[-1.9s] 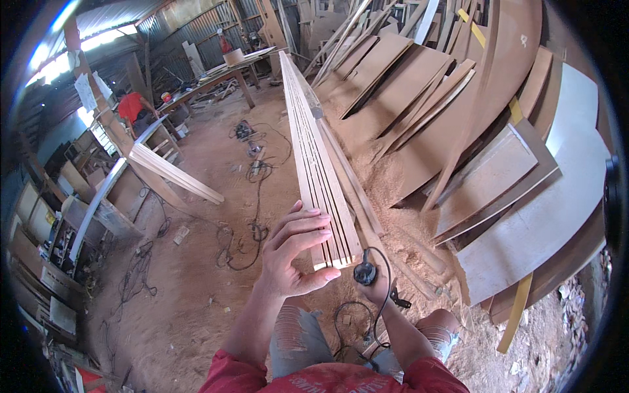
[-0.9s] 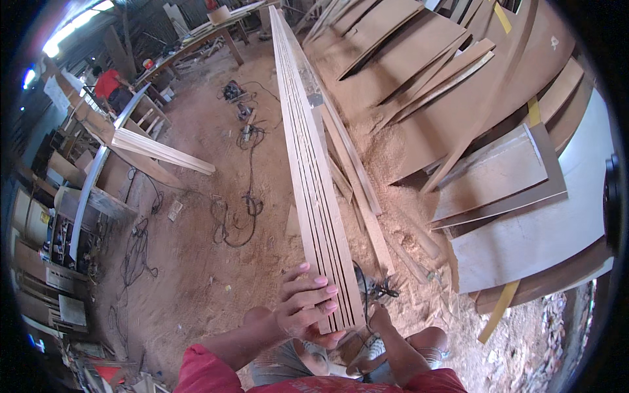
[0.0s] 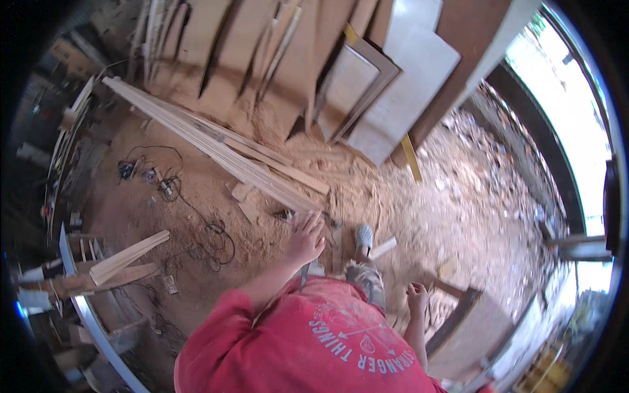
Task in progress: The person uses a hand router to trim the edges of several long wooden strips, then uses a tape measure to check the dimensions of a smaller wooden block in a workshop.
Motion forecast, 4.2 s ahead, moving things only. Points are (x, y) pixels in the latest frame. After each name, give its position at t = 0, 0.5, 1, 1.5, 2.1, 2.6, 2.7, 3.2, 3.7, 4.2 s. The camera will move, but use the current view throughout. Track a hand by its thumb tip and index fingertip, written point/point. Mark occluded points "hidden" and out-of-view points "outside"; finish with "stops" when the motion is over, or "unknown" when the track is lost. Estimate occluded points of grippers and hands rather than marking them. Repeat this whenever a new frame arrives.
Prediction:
red and black tape measure: hidden outside outside outside (340, 362) (272, 306) (272, 293) (280, 259) (264, 242) (266, 241)
left hand: (320, 239)/(317, 223) (324, 284)/(329, 274) (362, 300)/(363, 290) (367, 330)/(368, 316) (330, 343)/(339, 334) (270, 306)/(279, 298) (267, 291)/(276, 280) (294, 199)/(297, 197) (301, 202)/(305, 200) (302, 202)/(306, 198)
right hand: (407, 286)/(410, 285) (348, 366)/(350, 365) outside outside (335, 362)/(349, 349) (276, 309)/(285, 287) (266, 295)/(281, 274) (289, 250)/(288, 252) (276, 245)/(276, 247) (275, 246)/(276, 247)

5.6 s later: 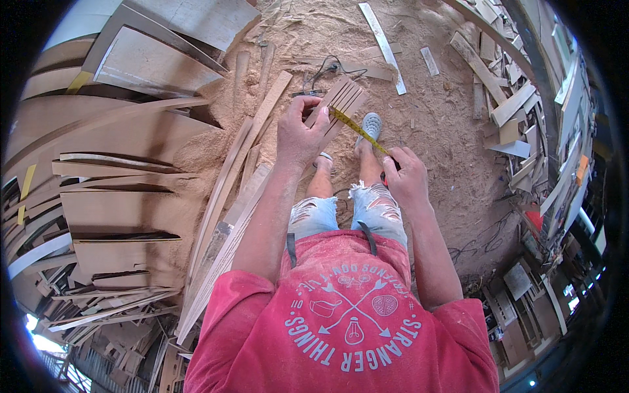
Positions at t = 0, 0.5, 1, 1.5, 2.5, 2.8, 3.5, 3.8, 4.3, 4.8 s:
red and black tape measure: (387, 176) (388, 174) (384, 175) (386, 173) (387, 172) (387, 175) (474, 188) (520, 176) (554, 139) (573, 84)
left hand: (325, 111)/(319, 104) (324, 116)/(320, 106) (324, 114)/(319, 103) (325, 114)/(319, 105) (324, 112)/(318, 105) (324, 113)/(318, 105) (325, 112)/(306, 105) (308, 108)/(285, 99) (369, 66)/(349, 54) (422, 47)/(405, 43)
right hand: (389, 159)/(388, 155) (389, 159)/(388, 156) (386, 158)/(386, 155) (385, 159)/(385, 156) (385, 159)/(384, 155) (383, 159)/(381, 153) (451, 147)/(444, 151) (486, 132)/(480, 135) (518, 108)/(514, 106) (537, 68)/(540, 71)

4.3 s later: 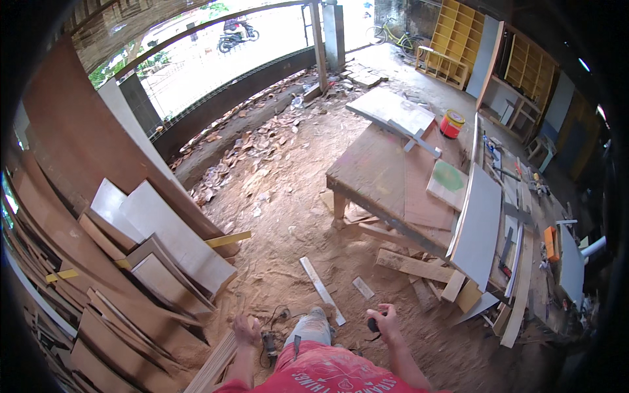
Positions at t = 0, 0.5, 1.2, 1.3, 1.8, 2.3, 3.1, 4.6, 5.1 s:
hand router with edge guide: (269, 345) (269, 345) (269, 345) (269, 345) (269, 345) (269, 345) (269, 345) (269, 345) (231, 316)
red and black tape measure: (374, 324) (410, 247) (425, 209) (426, 207) (410, 215) hidden hidden hidden hidden
left hand: (257, 322)/(248, 315) (305, 298)/(299, 297) (326, 341)/(333, 344) (332, 348)/(334, 353) (330, 341)/(326, 343) (323, 328)/(322, 329) (328, 303)/(328, 308) (275, 356)/(275, 358) (269, 363)/(271, 364)
right hand: (371, 311)/(380, 308) (395, 257)/(408, 253) (424, 207)/(429, 202) (424, 202)/(428, 197) (357, 283)/(352, 280) (309, 281)/(311, 275) (296, 275)/(295, 275) (276, 341)/(273, 335) (237, 311)/(238, 322)

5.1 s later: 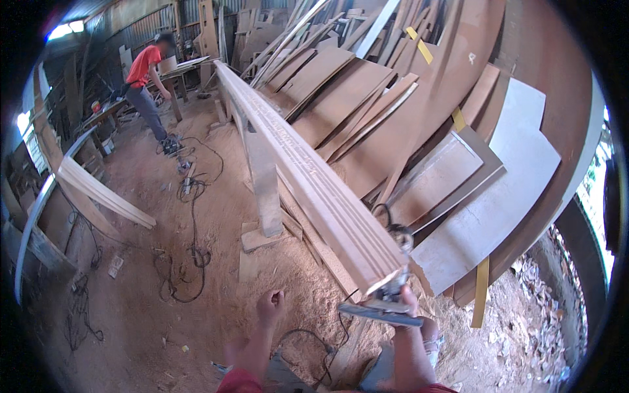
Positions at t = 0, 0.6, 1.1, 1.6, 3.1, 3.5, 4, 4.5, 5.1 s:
hand router with edge guide: (395, 270) (481, 167) (488, 152) (436, 135) (418, 179) (421, 195) (433, 205) (440, 200) (430, 201)
left hand: (281, 291)/(279, 291) (389, 289)/(368, 224) (491, 211)/(434, 148) (460, 120)/(407, 117) (457, 171)/(394, 156) (464, 216)/(403, 165) (453, 269)/(431, 195) (463, 276)/(425, 196) (456, 275)/(415, 191)
right hand: (407, 287)/(381, 279) (499, 183)/(462, 173) (480, 189)/(449, 146) (475, 255)/(465, 200) (483, 241)/(469, 229) (472, 254)/(459, 236) (456, 253)/(448, 232) (453, 255)/(445, 231) (450, 264)/(446, 237)

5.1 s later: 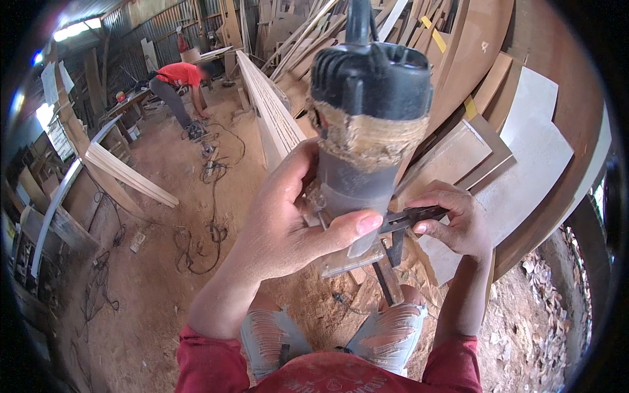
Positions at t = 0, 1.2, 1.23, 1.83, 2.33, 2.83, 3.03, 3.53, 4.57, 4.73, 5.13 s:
hand router with edge guide: (364, 157) (388, 144) (388, 145) (388, 141) (366, 160) (350, 159) (373, 158) (389, 153) (395, 153) (391, 152) (362, 156)
right hand: (415, 231)/(414, 205) (416, 220)/(409, 196) (416, 219)/(410, 195) (411, 219)/(406, 194) (451, 218)/(435, 217) (417, 217)/(398, 208) (417, 223)/(401, 206) (423, 216)/(407, 207) (423, 216)/(406, 205) (421, 213)/(405, 205) (441, 212)/(425, 207)

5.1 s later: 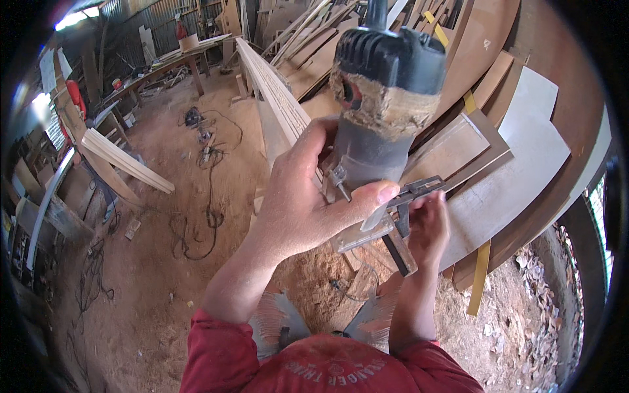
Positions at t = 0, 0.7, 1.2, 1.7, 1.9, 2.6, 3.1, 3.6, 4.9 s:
hand router with edge guide: (378, 133) (373, 137) (469, 196) (399, 239) (405, 246) (550, 253) hidden hidden (176, 20)
left hand: (390, 195)/(358, 131) (311, 206)/(299, 133) (274, 302)/(256, 281) (250, 342)/(231, 311) (249, 355)/(233, 327) (332, 300)/(323, 249) (283, 345)/(301, 330) (159, 311)/(167, 318) (152, 100)/(154, 105)
right hand: (444, 196)/(428, 191) (350, 196)/(358, 128) (488, 205)/(464, 175) (405, 235)/(390, 236) (406, 244)/(393, 247) (539, 321)/(530, 272) unknown

